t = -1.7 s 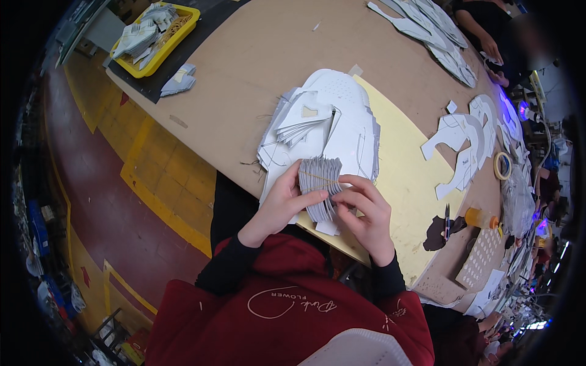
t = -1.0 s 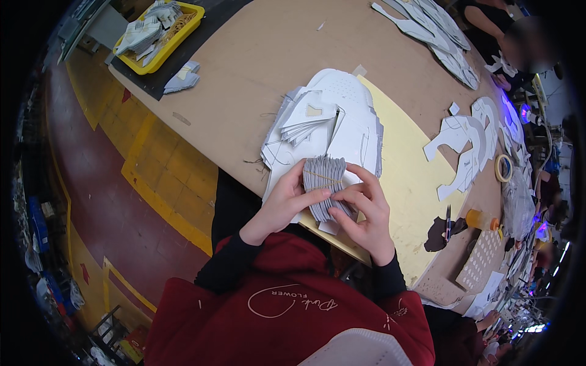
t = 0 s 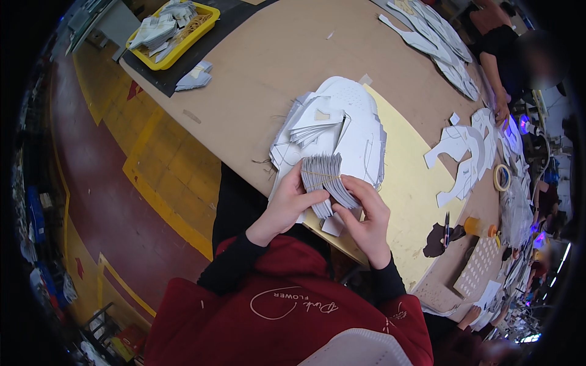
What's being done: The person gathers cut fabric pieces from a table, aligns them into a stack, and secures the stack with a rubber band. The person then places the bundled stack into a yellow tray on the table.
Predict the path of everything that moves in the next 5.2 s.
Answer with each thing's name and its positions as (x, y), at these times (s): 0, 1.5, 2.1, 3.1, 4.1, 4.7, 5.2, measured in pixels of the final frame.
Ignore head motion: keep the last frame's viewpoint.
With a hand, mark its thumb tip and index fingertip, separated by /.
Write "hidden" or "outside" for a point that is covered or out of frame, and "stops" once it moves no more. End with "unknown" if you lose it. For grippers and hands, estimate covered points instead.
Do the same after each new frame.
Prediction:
rubber-banded stack of small fabric pieces: (319, 180) (320, 185) (320, 186) (319, 187) (314, 177) (298, 170) (269, 160)
thick loose stack of grey fabric pieces: hidden hidden hidden hidden (336, 187) (331, 195) (329, 218)
left hand: (326, 195)/(323, 161) (322, 201)/(323, 163) (323, 203)/(325, 165) (322, 203)/(324, 167) (321, 194)/(318, 158) (300, 183)/(303, 155) (274, 169)/(277, 136)
right hand: (335, 207)/(345, 181) (351, 207)/(348, 199) (347, 207)/(345, 199) (341, 211)/(341, 200) (339, 202)/(345, 184) (348, 216)/(346, 199) (349, 227)/(348, 210)

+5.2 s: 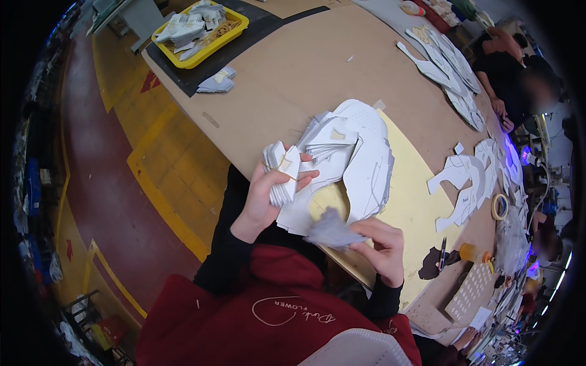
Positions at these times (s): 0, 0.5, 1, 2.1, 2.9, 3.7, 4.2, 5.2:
rubber-banded stack of small fabric pieces: (283, 172) (281, 181) (229, 118) (204, 30) hidden hidden hidden hidden
thick loose stack of grey fabric pieces: (333, 232) (373, 172) (379, 172) (369, 174) (361, 165) (353, 159) (348, 168) (345, 174)
left hand: (287, 180)/(292, 150) (274, 190)/(284, 161) (234, 109)/(230, 98) (200, 44)/(186, 26) (295, 116)/(297, 107) (288, 105)/(291, 101) (283, 100)/(287, 99) (284, 120)/(288, 117)
right hand: (352, 243)/(353, 227) (375, 200)/(377, 182) (376, 207)/(377, 195) (365, 209)/(365, 199) (360, 186)/(377, 162) (354, 173)/(369, 156) (352, 181)/(366, 160) (345, 188)/(360, 170)

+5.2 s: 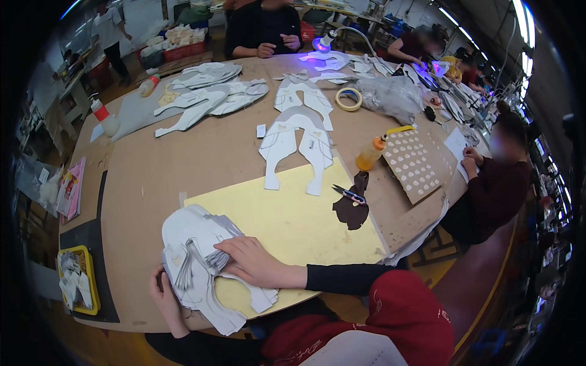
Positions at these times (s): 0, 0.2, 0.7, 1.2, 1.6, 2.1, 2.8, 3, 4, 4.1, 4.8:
thick loose stack of grey fabric pieces: (217, 261) (220, 256) (224, 257) (225, 251) (231, 257) stops
fanned stack of white and grey fabric pieces: (181, 265) (181, 265) (181, 265) (181, 265) (181, 265) (181, 265) (181, 265) (181, 265) (180, 261) (182, 261) (206, 260)
left hand: (163, 272)/(164, 267) (165, 271)/(164, 266) (166, 273)/(166, 267) (169, 273)/(168, 268) (170, 272)/(169, 266) (170, 273)/(169, 268) (169, 273)/(168, 268) (168, 273)/(164, 264) (188, 267)/(171, 253) (190, 270)/(175, 255) (218, 267)/(202, 249)
right hand: (229, 265)/(219, 247) (231, 263)/(221, 245) (236, 262)/(226, 244) (238, 257)/(226, 239) (246, 262)/(229, 244) stops

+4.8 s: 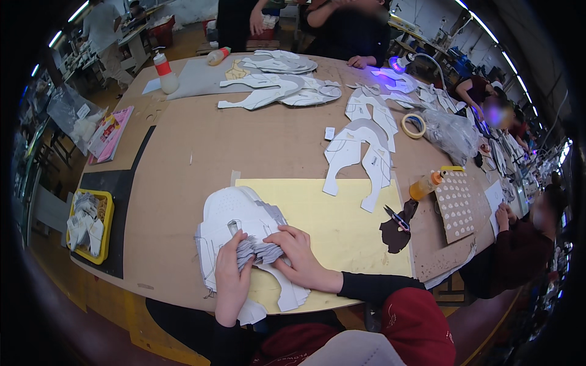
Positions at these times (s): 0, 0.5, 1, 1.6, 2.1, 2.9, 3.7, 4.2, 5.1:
thick loose stack of grey fabric pieces: (268, 252) (267, 250) (275, 246) (280, 242) (282, 251) (272, 256) (277, 258) stops
fanned stack of white and grey fabric pieces: (245, 249) (225, 246) (181, 249) (178, 256) stops
left hand: (252, 258)/(242, 236) (225, 250)/(217, 237) (182, 250)/(166, 241) (274, 258)/(255, 229) (273, 267)/(267, 239) (268, 264)/(261, 233) (271, 267)/(269, 241) (270, 267)/(269, 242) unknown
right hand: (277, 260)/(267, 241) (278, 258)/(268, 239) (284, 256)/(275, 237) (283, 251)/(291, 215) (284, 260)/(288, 222) (279, 268)/(271, 242) (289, 263)/(272, 243) stops

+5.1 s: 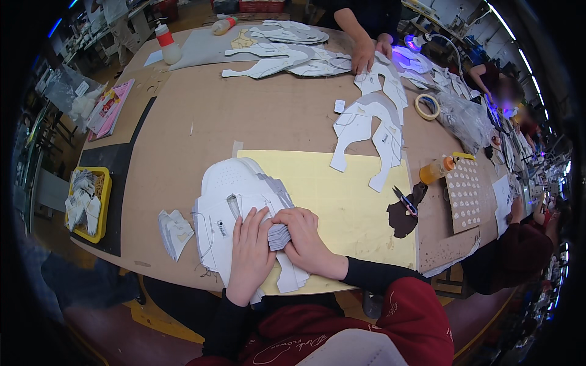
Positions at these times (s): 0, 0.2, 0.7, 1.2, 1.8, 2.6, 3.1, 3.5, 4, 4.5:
thick loose stack of grey fabric pieces: (278, 236) (278, 236) (279, 237) (278, 236) (277, 237) (274, 235) (279, 235) (277, 233) (274, 231) (276, 248)

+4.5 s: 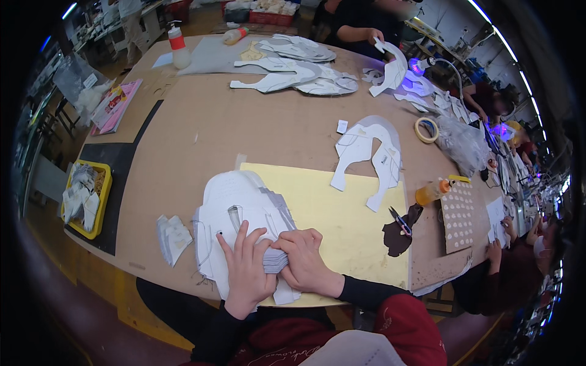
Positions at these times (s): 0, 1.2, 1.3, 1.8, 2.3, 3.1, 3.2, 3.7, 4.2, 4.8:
thick loose stack of grey fabric pieces: (274, 260) (272, 237) (272, 239) (275, 244) (277, 244) (278, 242) (278, 241) (279, 241) stops
left hand: (270, 260)/(265, 239) (276, 242)/(269, 215) (275, 243)/(269, 217) (274, 246)/(277, 223) (279, 244)/(278, 221) (270, 240)/(275, 219) stops
right hand: (282, 260)/(273, 238) (293, 239)/(288, 221) (294, 241)/(289, 225) (289, 246)/(287, 232) (295, 242)/(291, 233) (292, 246)/(290, 232) (293, 244)/(291, 232) (290, 247)/(291, 233) (290, 250)/(289, 237) (290, 251)/(288, 239)

